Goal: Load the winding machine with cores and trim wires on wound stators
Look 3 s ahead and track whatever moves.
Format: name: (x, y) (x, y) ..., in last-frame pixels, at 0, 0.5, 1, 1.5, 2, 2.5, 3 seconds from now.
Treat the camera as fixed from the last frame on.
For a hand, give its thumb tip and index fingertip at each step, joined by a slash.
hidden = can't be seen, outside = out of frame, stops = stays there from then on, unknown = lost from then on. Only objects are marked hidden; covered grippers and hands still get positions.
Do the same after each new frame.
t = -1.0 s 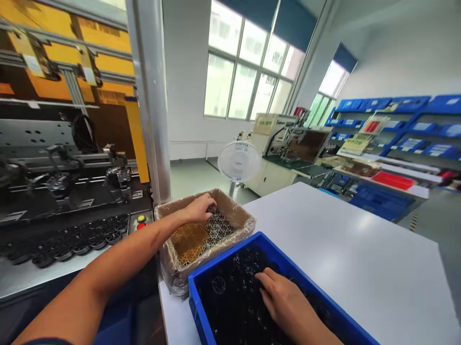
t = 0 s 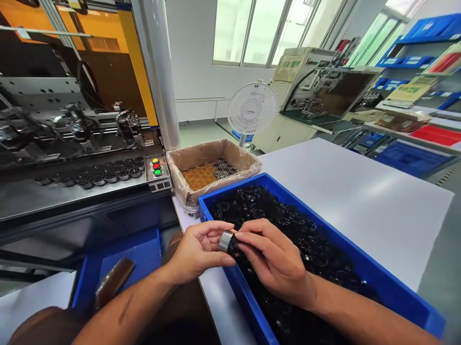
silver metal stator core: (225, 241) (217, 246) (212, 247) (214, 236) (200, 240) (224, 244) (218, 245)
black plastic end cap: (234, 246) (224, 249) (223, 253) (219, 241) (194, 242) (218, 243) (212, 244)
left hand: (236, 265)/(233, 227) (226, 272)/(224, 233) (221, 266)/(220, 235) (220, 245)/(222, 225) (215, 250)/(214, 221) (234, 266)/(235, 230) (230, 267)/(227, 231)
right hand: (243, 240)/(232, 238) (232, 250)/(221, 240) (236, 257)/(225, 247) (239, 223)/(237, 212) (263, 204)/(258, 207) (228, 251)/(232, 255) (232, 249)/(226, 240)

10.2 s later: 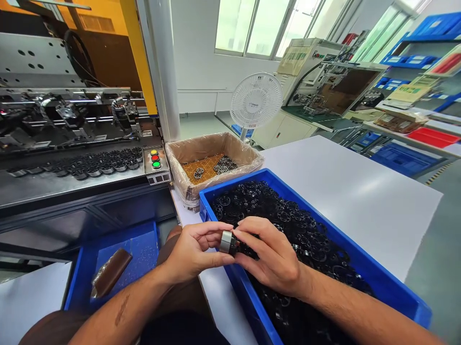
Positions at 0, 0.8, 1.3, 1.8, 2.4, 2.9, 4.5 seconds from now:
silver metal stator core: (225, 241) (214, 223) (214, 231) (226, 243) (225, 250) (223, 245) hidden
black plastic end cap: (234, 245) (215, 228) (207, 232) (219, 242) (218, 248) hidden hidden
black plastic end cap: hidden hidden (256, 208) (235, 245) (234, 252) (231, 250) hidden
left hand: (235, 266)/(233, 227) (211, 224)/(216, 208) (227, 244)/(226, 216) (241, 263)/(240, 226) (241, 273)/(239, 235) (234, 265)/(237, 225) (60, 164)/(56, 162)
right hand: (236, 251)/(234, 236) (263, 202)/(263, 199) (259, 209)/(253, 209) (239, 248)/(238, 248) (240, 255)/(235, 245) (236, 256)/(231, 237) (246, 224)/(241, 219)

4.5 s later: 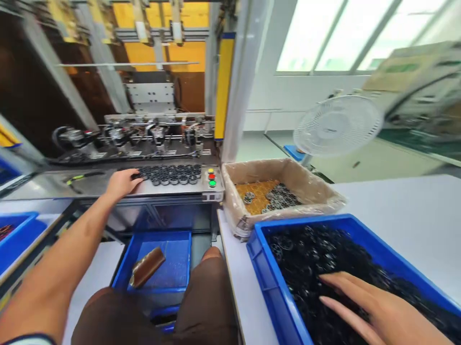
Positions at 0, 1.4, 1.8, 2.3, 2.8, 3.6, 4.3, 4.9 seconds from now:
silver metal stator core: hidden (243, 245) (253, 269) (311, 314) (312, 320) (290, 318) (283, 308) (273, 285)
black plastic end cap: hidden hidden hidden (338, 331) (331, 334) (315, 344) (304, 332) (273, 293)
left hand: (146, 173)/(143, 170) (252, 265)/(248, 235) (264, 292)/(261, 257) outside/(320, 297) outside/(324, 303) outside/(295, 294) (295, 332)/(289, 292) (273, 292)/(278, 276)
right hand: (323, 292)/(312, 279) (382, 325)/(350, 317) (353, 299)/(340, 305) (332, 335)/outside (337, 334)/(332, 318) outside/(324, 334) outside/(320, 329) (344, 271)/(325, 263)

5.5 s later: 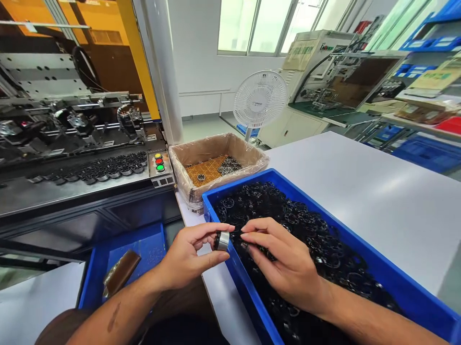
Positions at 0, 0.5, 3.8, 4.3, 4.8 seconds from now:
left hand: (231, 256)/(233, 229) (243, 268)/(235, 233) (113, 272)/(114, 270) (32, 282)/(35, 282) unknown
right hand: (251, 240)/(239, 238) (246, 254)/(238, 245) outside outside outside

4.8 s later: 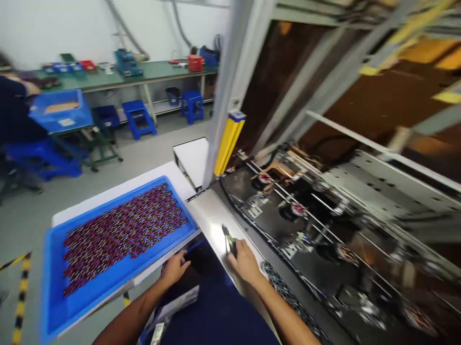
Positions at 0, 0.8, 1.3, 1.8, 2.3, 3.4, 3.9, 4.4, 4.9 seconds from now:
green and black wire cutters: (229, 241) (253, 173) (252, 177) (253, 178) (259, 187) (289, 213) (314, 243) (345, 269) (352, 269)
right hand: (231, 248)/(230, 241) (253, 164)/(251, 168) (255, 171)/(253, 172) (255, 173)/(254, 173) (268, 187)/(263, 179) (299, 208)/(294, 209) (341, 259)/(321, 231) (359, 270)/(348, 266) (365, 273)/(355, 270)

